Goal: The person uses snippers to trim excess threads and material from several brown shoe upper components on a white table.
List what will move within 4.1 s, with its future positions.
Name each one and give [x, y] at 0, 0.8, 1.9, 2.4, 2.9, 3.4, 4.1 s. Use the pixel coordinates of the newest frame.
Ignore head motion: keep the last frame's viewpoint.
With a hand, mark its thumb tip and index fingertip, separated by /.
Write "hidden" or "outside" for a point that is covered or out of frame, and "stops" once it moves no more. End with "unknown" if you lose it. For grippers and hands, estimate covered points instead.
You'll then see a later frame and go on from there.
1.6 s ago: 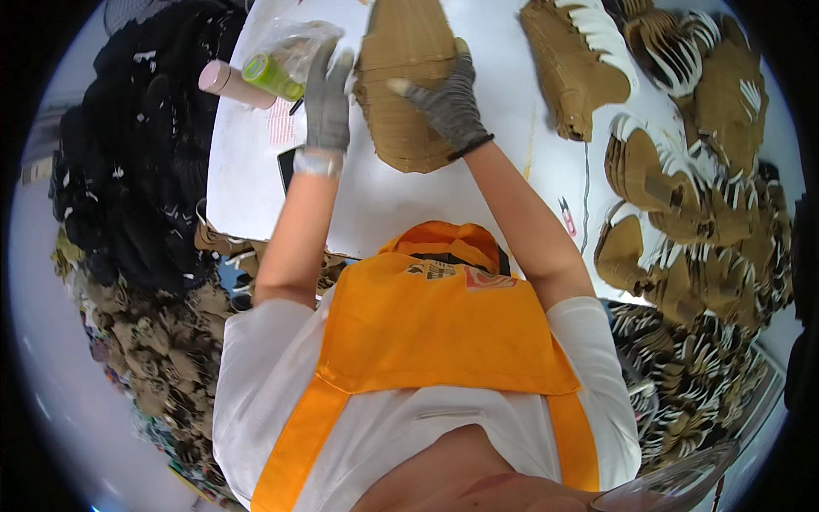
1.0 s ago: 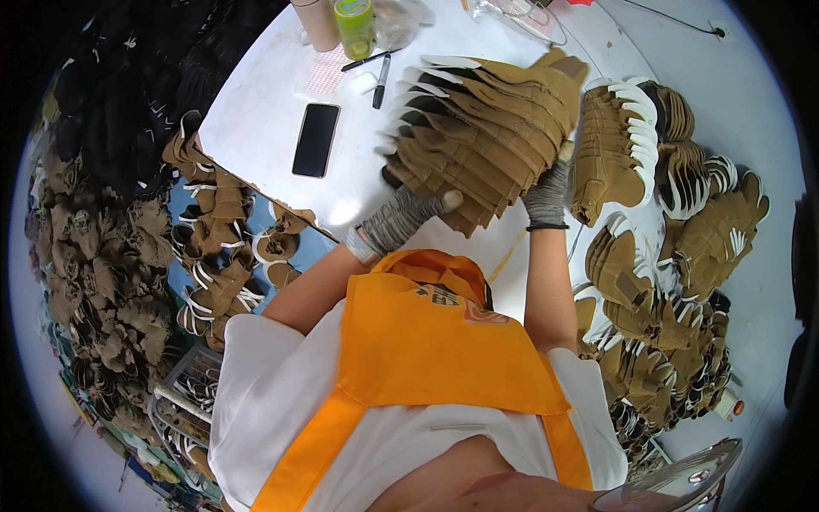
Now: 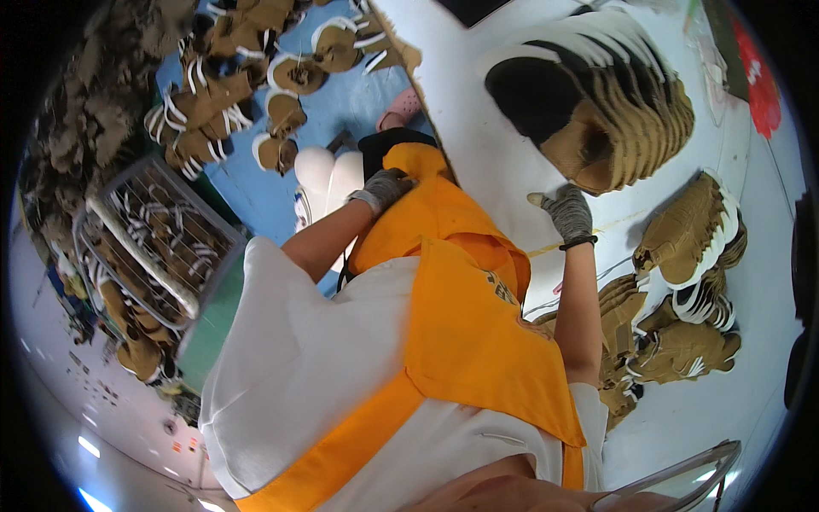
stack of nested brown shoe uppers: [599, 102] [599, 102] [599, 102] [651, 132] [645, 112] [675, 159] [689, 462]
brown shoe upper with white toe edge: [672, 250] [672, 250] [672, 250] [672, 250] [665, 250] [657, 319] [685, 369]
left hand: [406, 191]/[405, 173] [447, 231]/[454, 233] [445, 185]/[446, 177] [613, 211]/[623, 195] [591, 168]/[615, 159] [610, 195]/[639, 185] [687, 377]/[681, 347]
right hand: [531, 199]/[562, 193] [532, 196]/[565, 191] [534, 191]/[552, 188] [588, 259]/[583, 250] [646, 227]/[628, 224] [629, 337]/[623, 334] [636, 380]/[635, 379]

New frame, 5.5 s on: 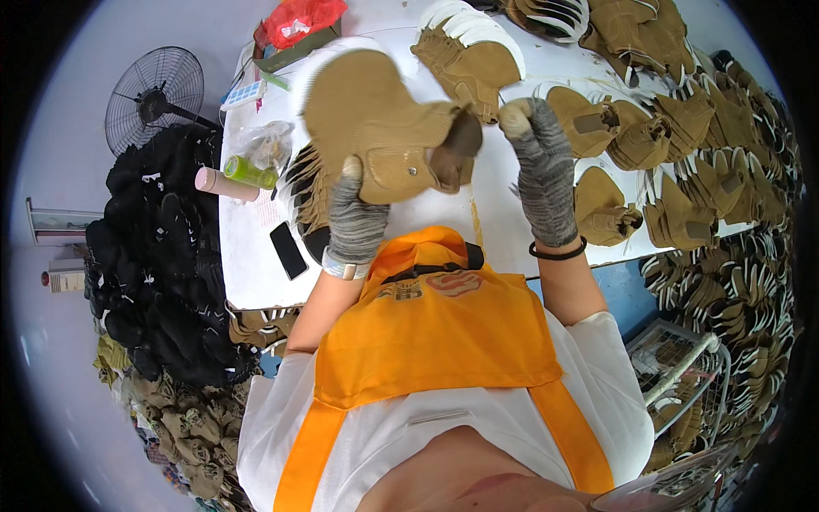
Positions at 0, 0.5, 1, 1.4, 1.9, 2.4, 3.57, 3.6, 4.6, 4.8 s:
brown shoe upper with white toe edge: [377, 128] [347, 121] [374, 146] [357, 138] [312, 133] [297, 128] [317, 131] [317, 131] [394, 157] [419, 165]
pink thread snippers: hidden hidden hidden hidden hidden [511, 191] [446, 151] [445, 151] [490, 144] [524, 149]
left hand: [349, 162]/[365, 136] [323, 166]/[340, 137] [335, 162]/[361, 141] [343, 164]/[353, 145] [311, 170]/[314, 144] [307, 181]/[306, 146] [335, 187]/[326, 155] [335, 187]/[329, 155] [329, 174]/[354, 147] [367, 173]/[391, 156]
right hand: [504, 120]/[495, 121] [473, 158]/[455, 154] [450, 155]/[447, 135] [477, 163]/[469, 152] [486, 172]/[488, 160] [512, 194]/[519, 195] [452, 171]/[459, 167] [452, 171]/[459, 167] [486, 161]/[482, 163] [509, 168]/[506, 168]

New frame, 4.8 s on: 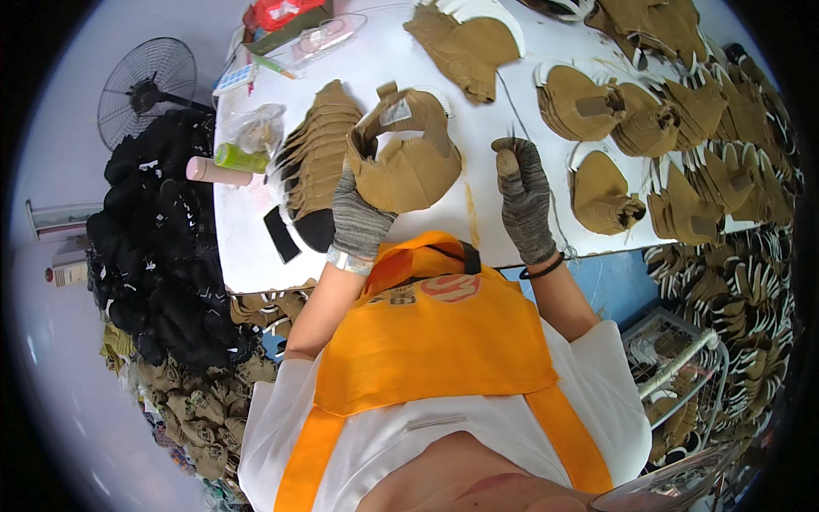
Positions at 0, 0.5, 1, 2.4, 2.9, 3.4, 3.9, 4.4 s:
brown shoe upper with white toe edge: [403, 151] [427, 190] [422, 187] [448, 178] [444, 176] [496, 214] stops
brown shoe upper with white toe edge: [480, 54] [480, 54] [480, 54] [479, 56] [483, 69] [455, 81] [441, 91] [435, 82]
pink thread snippers: [512, 137] [501, 201] [498, 176] [491, 100] [498, 128] [508, 188] [506, 192] [489, 188]
left hand: [351, 159]/[376, 141] [398, 208]/[410, 201] [408, 187]/[420, 175] [439, 219]/[426, 197] [429, 215]/[420, 198] [437, 140]/[484, 135] [452, 164]/[450, 152] [452, 162]/[449, 152]
right hand: [498, 155]/[496, 154] [489, 206]/[486, 209] [481, 186]/[478, 193] [488, 104]/[493, 85] [495, 75]/[495, 72] [492, 158]/[489, 144] [492, 177]/[485, 176] [502, 175]/[493, 168]

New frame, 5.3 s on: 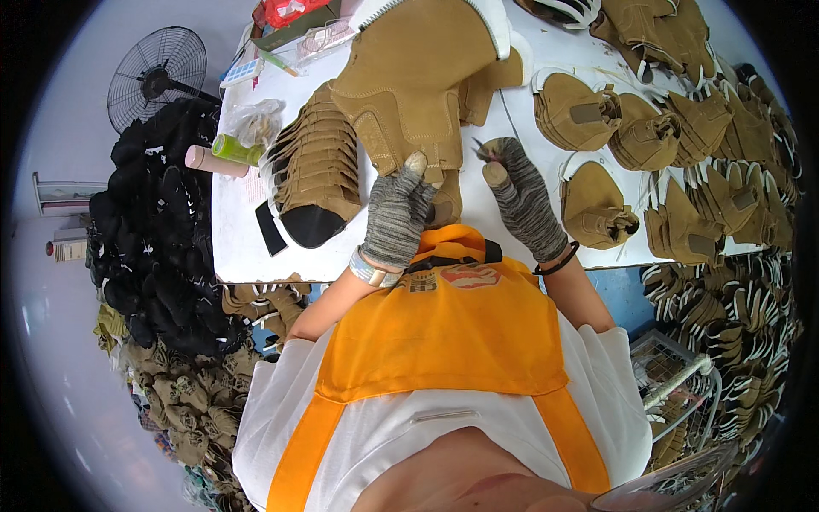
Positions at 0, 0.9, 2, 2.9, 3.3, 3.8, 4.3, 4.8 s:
brown shoe upper with white toe edge: [412, 79] [438, 86] [439, 92] [439, 179] [378, 133] [381, 136] [373, 126] [411, 154]
pink thread snippers: [485, 151] [470, 159] [496, 185] [512, 158] [520, 143] [510, 157] [514, 149] [521, 143]
left hand: [411, 158]/[425, 171] [423, 163]/[432, 164] [433, 171]/[444, 170] [395, 148]/[434, 141] [375, 163]/[384, 131] [342, 157]/[365, 129] [349, 156]/[376, 130] [352, 150]/[397, 133]
right hand: [479, 169]/[483, 155] [481, 170]/[480, 164] [477, 176]/[475, 151] [511, 138]/[503, 133] [507, 145]/[498, 140] [485, 158]/[478, 159] [492, 155]/[478, 156] [497, 149]/[485, 158]

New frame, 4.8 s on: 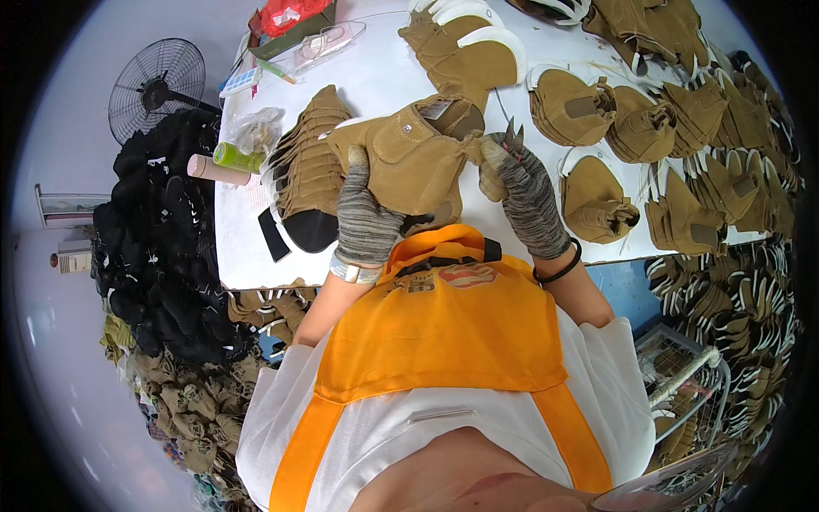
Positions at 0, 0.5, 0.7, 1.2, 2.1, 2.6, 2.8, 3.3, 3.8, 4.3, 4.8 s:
brown shoe upper with white toe edge: [407, 154] [393, 144] [402, 157] [397, 163] [389, 177] [377, 186] [381, 185] [365, 172] [362, 175] [365, 180] [367, 186]
pink thread snippers: [514, 138] [526, 139] [524, 137] [515, 163] [479, 165] [457, 202] [461, 202] [446, 191] [439, 188] [442, 190] [433, 191]
left hand: [349, 152]/[393, 135] [337, 152]/[387, 132] [365, 166]/[373, 141] [341, 161]/[360, 139] [343, 180]/[362, 158] [309, 188]/[327, 165] [310, 188]/[328, 162] [304, 191]/[319, 165] [304, 194]/[319, 164] [305, 197]/[319, 168] [306, 197]/[326, 169]
right hand: [491, 145]/[480, 155] [504, 145]/[482, 149] [503, 142]/[480, 149] [482, 171]/[473, 165] [448, 175]/[455, 161] [450, 210]/[444, 183] [447, 207]/[451, 185] [447, 207]/[440, 200] [442, 215]/[434, 203] [444, 213]/[438, 199] [451, 214]/[438, 203]

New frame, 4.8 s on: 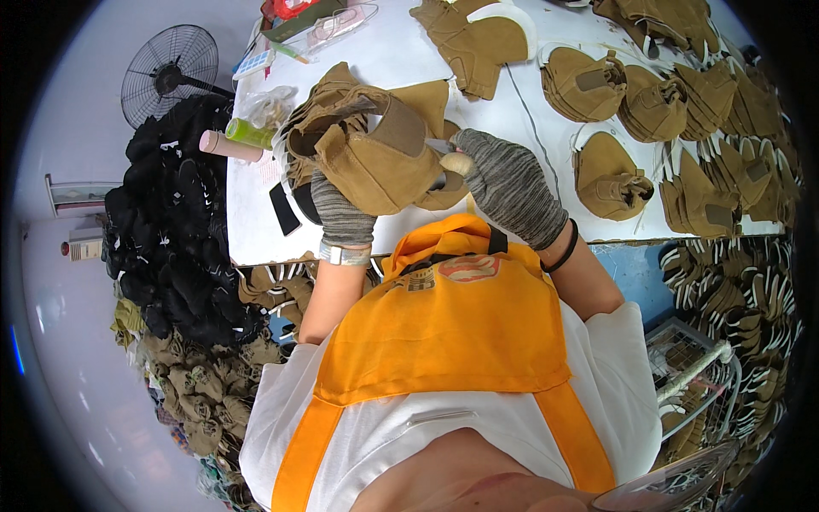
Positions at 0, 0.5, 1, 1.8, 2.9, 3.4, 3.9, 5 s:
brown shoe upper with white toe edge: [377, 147] [386, 144] [390, 142] [364, 137] [415, 130] [433, 167] [431, 164] [438, 144]
pink thread snippers: [443, 146] [482, 139] [451, 161] [487, 133] [486, 118] [478, 155] [478, 161] [487, 96]
left hand: [317, 156]/[337, 130] [345, 161]/[357, 138] [324, 141]/[344, 114] [320, 141]/[361, 115] [353, 137]/[375, 124] [392, 178]/[401, 172] [399, 176]/[407, 176] [452, 168]/[443, 149]
right hand: [461, 170]/[448, 158] [458, 149]/[459, 134] [465, 156]/[454, 138] [461, 143]/[459, 132] [484, 128]/[475, 128] [468, 161]/[470, 160] [468, 169]/[469, 170] [489, 101]/[491, 94]

